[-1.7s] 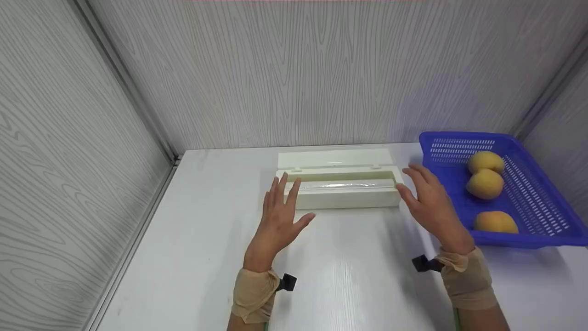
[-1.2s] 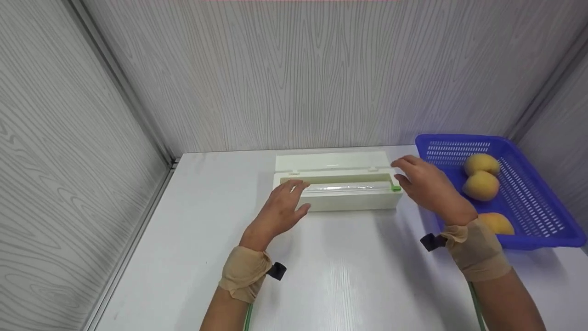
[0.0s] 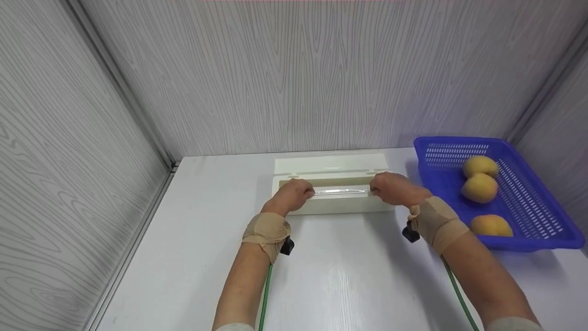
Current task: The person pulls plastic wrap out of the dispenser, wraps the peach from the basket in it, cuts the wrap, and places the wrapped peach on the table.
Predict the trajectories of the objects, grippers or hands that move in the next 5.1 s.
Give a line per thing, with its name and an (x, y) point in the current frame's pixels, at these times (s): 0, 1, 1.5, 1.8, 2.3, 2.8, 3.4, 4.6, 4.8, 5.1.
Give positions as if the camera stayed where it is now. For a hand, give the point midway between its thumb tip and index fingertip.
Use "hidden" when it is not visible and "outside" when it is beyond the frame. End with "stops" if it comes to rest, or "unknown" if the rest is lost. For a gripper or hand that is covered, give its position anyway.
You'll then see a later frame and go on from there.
left hand: (309, 189) (309, 186) (310, 187) (313, 186) (319, 185) (319, 177) (299, 180) (287, 181) (285, 177) (286, 171)
right hand: (370, 189) (370, 187) (372, 178) (369, 175) (369, 170) (371, 171) (371, 172) (375, 173) (378, 171) (380, 168)

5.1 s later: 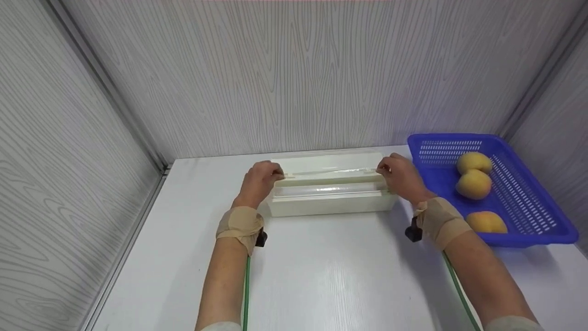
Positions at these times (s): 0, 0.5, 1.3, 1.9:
clear plastic wrap: (330, 180) (329, 177) (330, 170) (331, 165)
left hand: (280, 172) (278, 163) (275, 148) (272, 139)
right hand: (374, 166) (376, 160) (379, 147) (382, 135)

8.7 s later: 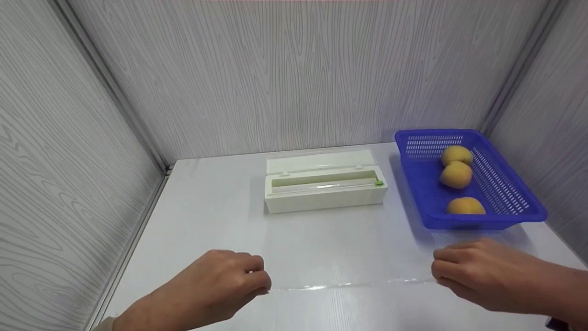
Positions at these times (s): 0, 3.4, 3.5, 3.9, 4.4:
clear plastic wrap: (338, 237) (337, 258) stops
left hand: (258, 284) (295, 305) (299, 294) (299, 282) (298, 285)

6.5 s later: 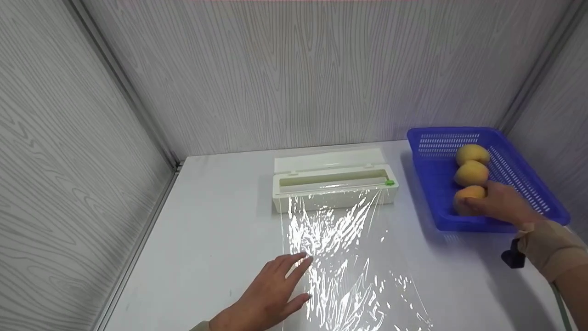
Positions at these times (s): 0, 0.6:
yellow peach with red blush: (471, 200) (470, 179)
right hand: (465, 192) (468, 169)

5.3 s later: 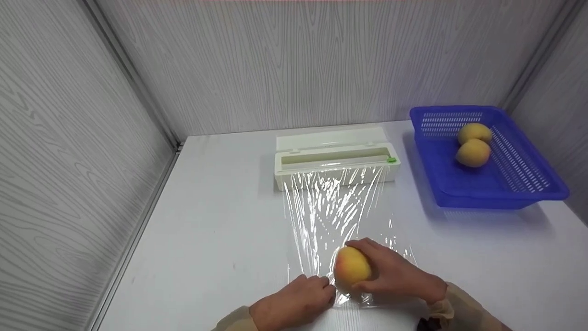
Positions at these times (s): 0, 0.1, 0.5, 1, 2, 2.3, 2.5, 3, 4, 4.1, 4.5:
left hand: (322, 294) (322, 293) (323, 294) (330, 303) (329, 295) stops
right hand: (345, 261) (346, 261) (349, 263) (355, 266) (349, 257) (352, 248) (351, 251) (353, 253) (352, 270) (352, 270) (368, 260)

